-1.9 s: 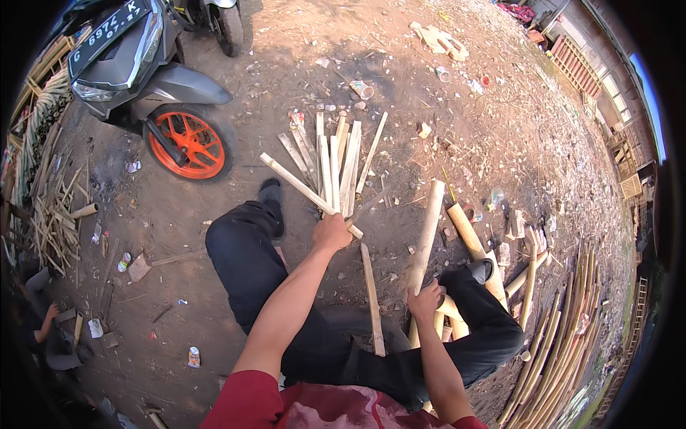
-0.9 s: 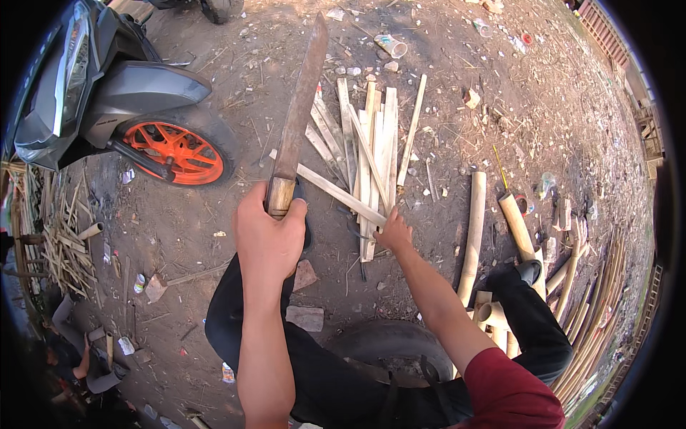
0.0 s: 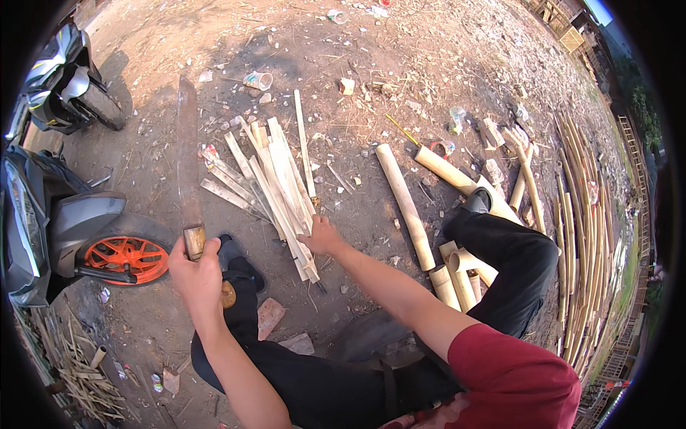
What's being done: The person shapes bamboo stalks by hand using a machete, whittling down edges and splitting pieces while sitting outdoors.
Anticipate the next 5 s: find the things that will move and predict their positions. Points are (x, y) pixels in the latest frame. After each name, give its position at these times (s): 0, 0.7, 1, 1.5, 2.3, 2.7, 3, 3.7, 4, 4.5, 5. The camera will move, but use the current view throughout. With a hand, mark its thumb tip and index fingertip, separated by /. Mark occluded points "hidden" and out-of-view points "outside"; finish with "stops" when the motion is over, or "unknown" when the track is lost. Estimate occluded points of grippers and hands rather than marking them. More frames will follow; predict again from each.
machete with wooden handle: (190, 182) (271, 145) (291, 151) (297, 145) (262, 140) (282, 144) (307, 158) (375, 210) (375, 186) (385, 187) (390, 192)
thick hollow bamboo section: (479, 266) (479, 266) (479, 266) (497, 256) (545, 119) (357, 205) (349, 177) (356, 216) (356, 194) (364, 193) (371, 199)
left hand: (213, 241)/(206, 248) (273, 202)/(268, 205) (288, 209)/(284, 211) (289, 205)/(286, 207) (283, 205)/(280, 211) (288, 241)/(287, 255) (293, 239)/(285, 259) (341, 266)/(316, 267) (347, 239)/(320, 241) (357, 244)/(331, 247) (371, 250)/(344, 254)
right hand: (298, 239)/(317, 218) (559, 198)/(557, 186) (459, 277)/(461, 276) (482, 247)/(480, 267) (494, 160)/(504, 138) (348, 244)/(361, 219) (348, 244)/(346, 209) (353, 188)/(336, 205) (367, 208)/(380, 184) (347, 212)/(372, 175) (354, 217)/(378, 180)

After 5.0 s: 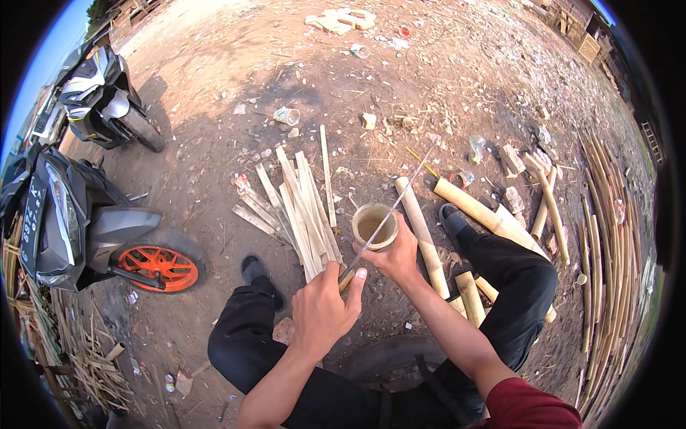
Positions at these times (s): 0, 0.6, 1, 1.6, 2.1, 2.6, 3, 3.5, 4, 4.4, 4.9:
machete with wooden handle: (383, 223) (385, 227) (381, 211) (360, 184) (368, 194) (359, 194) (371, 205) (370, 198) (373, 202) (374, 199) (379, 206)
long bamboo pole used as mallet: (422, 236) (422, 236) (422, 232) (458, 145) hidden (598, 40) (400, 182) (411, 86) (501, 95) (574, 48) (397, 68)
left hand: (362, 275)/(340, 277) (370, 281)/(344, 286) (361, 270)/(336, 275) (327, 249)/(311, 237) (335, 239)/(333, 237) (320, 239)/(317, 234) (332, 240)/(330, 230) (327, 240)/(323, 235) (333, 244)/(328, 240) (333, 239)/(331, 238) (343, 244)/(339, 242)
right hand: (358, 246)/(382, 212) (356, 250)/(384, 215) (422, 281)/(447, 263) (435, 219)/(443, 212) (636, 148)/(630, 111) (598, 150)/(588, 94) (472, 259)/(475, 219) (468, 255)/(471, 208) (483, 237)/(494, 183) (608, 139)/(589, 97) (485, 213)/(496, 167)

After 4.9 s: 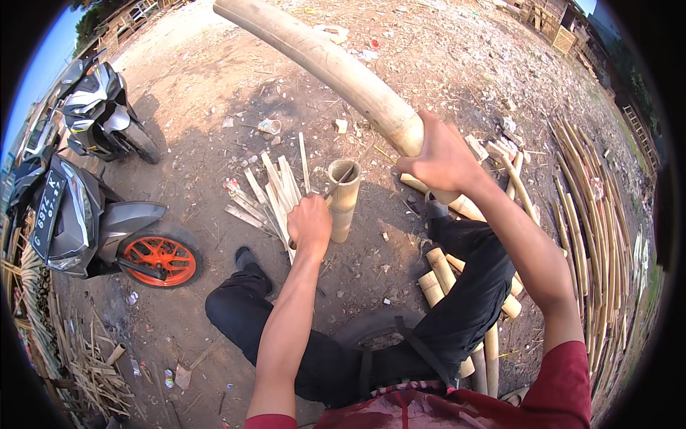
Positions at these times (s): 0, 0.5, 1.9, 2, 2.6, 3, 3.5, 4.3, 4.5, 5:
machete with wooden handle: (343, 179) (341, 189) (335, 193) (332, 198) (335, 198) (331, 187) (333, 193) (378, 186) (374, 197) (376, 199)
thick hollow bamboo section: (343, 201) (343, 201) (343, 201) (343, 201) (343, 201) (343, 201) (334, 202) (373, 203) (368, 212) (372, 214)
long bamboo pole used as mallet: (343, 75) (374, 87) (482, 73) (523, 62) (519, 52) (495, 79) (410, 170) (445, 209) (437, 219) (587, 106)
left hand: (317, 210)/(314, 210) (319, 223)/(312, 221) (309, 230)/(299, 228) (313, 229)/(303, 226) (310, 232)/(300, 230) (307, 226)/(301, 224) (310, 229)/(302, 227) (342, 220)/(333, 217) (336, 230)/(326, 228) (338, 233)/(330, 231)
right hand: (405, 159)/(417, 131) (400, 165)/(417, 132) (465, 109)/(469, 86) (499, 81)/(497, 68) (490, 59)/(490, 56) (465, 121)/(466, 105) (413, 236)/(415, 226) (445, 260)/(445, 256) (435, 266)/(435, 258) (549, 107)/(549, 92)

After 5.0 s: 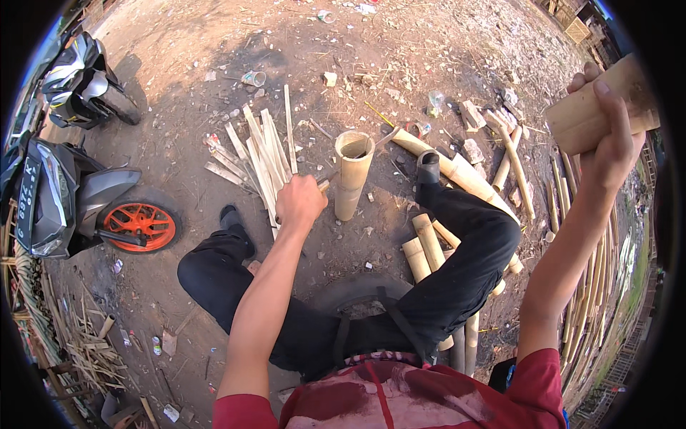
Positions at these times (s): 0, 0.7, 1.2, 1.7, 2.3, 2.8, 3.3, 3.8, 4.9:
machete with wooden handle: (357, 160) (367, 163) (354, 163) (339, 166) (392, 187) (342, 194) (328, 193) (335, 212) (336, 223)
thick hollow bamboo section: (352, 175) (360, 174) (341, 176) (341, 176) (386, 194) (340, 201) (328, 195) (344, 198) (355, 204)
long bamboo pole used as mallet: (611, 102) (574, 97) (615, 122) (538, 57) (512, 61) (459, 109) (403, 106) (380, 152) (375, 173)
left hand: (314, 196)/(305, 193) (328, 200)/(319, 194) (307, 199)/(298, 195) (293, 198)/(289, 196) (348, 210)/(339, 205) (314, 232)/(302, 229) (302, 227)/(292, 225) (311, 236)/(303, 232) (319, 240)/(317, 239)
right hand: (569, 90)/(569, 73) (499, 144)/(512, 116) (580, 104)/(582, 87) (498, 89)/(501, 73) (502, 128)/(511, 102) (466, 211)/(478, 170) (423, 221)/(432, 190) (408, 232)/(416, 206) (408, 237)/(410, 220)

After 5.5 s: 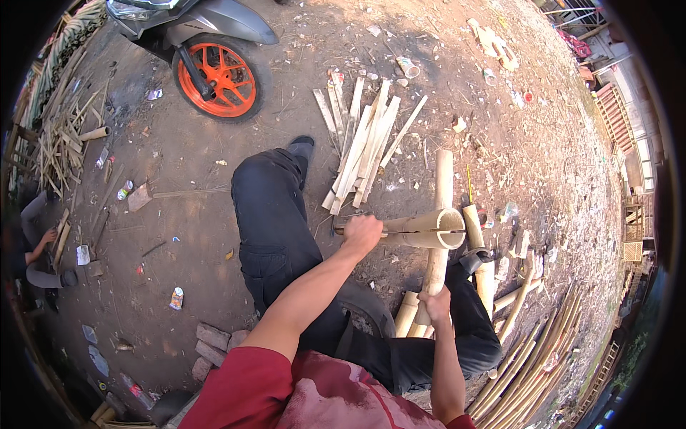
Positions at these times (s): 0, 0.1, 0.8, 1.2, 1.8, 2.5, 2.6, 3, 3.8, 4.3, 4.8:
machete with wooden handle: (402, 232) (401, 227) (390, 220) (396, 230) (390, 226) (397, 228) (394, 227) (398, 231) (406, 188) (403, 188) (394, 120)
thick hollow bamboo section: (423, 230) (422, 222) (416, 204) (424, 227) (424, 215) (434, 211) (431, 209) (436, 263) (364, 273) (363, 271) (410, 212)
long bamboo pole used as mallet: (441, 236) (471, 215) (483, 212) (428, 247) (420, 251) (534, 234) (422, 251) (461, 249) (414, 247) (409, 240) (409, 240)
split bamboo half: hidden hidden hidden hidden hidden hidden hidden (437, 210) (414, 171) stops
left hand: (370, 233)/(370, 230) (371, 231)/(370, 228) (364, 228)/(362, 226) (371, 227)/(370, 228) (372, 229)/(370, 230) (377, 237)/(375, 235) (372, 236)/(369, 233) (376, 244)/(373, 240) (379, 223)/(365, 219) (375, 219)/(366, 221) (359, 173)/(349, 176)
right hand: (421, 293)/(427, 284) (446, 282)/(453, 272) (457, 275)/(469, 266) (410, 293)/(415, 282) (408, 295)/(414, 287) (452, 275)/(465, 269) (412, 295)/(428, 289) (438, 301)/(444, 294) (393, 290)/(394, 286) (362, 300)/(360, 283) (401, 214)/(407, 207)

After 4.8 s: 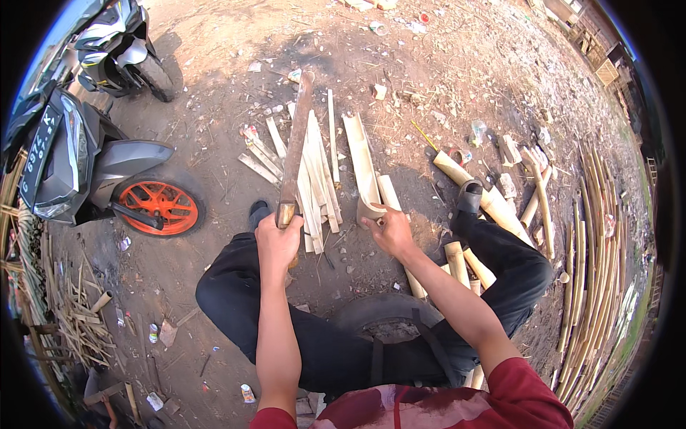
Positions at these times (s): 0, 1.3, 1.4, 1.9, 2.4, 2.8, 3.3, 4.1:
machete with wooden handle: (296, 148) (393, 201) (393, 201) (401, 213) (399, 207) (395, 187) (391, 178) (382, 182)
thick hollow bamboo section: (371, 214) (380, 207) (380, 206) (384, 209) (384, 197) stops
long bamboo pole used as mallet: (401, 235) (401, 235) (401, 235) (401, 235) (398, 235) (437, 191) (658, 214) (444, 180)
left hand: (298, 217)/(293, 224) (340, 247)/(326, 245) (339, 246)/(325, 245) (339, 252)/(331, 249) (333, 250)/(322, 244) (342, 231)/(330, 228) (344, 220)/(330, 215) (344, 216)/(333, 210)
right hand: (365, 220)/(368, 210) (384, 235)/(375, 215) (384, 235)/(374, 215) (387, 244)/(378, 219) (398, 281)/(416, 266) (434, 235)/(437, 229) (648, 197)/(648, 165) (463, 257)/(473, 232)

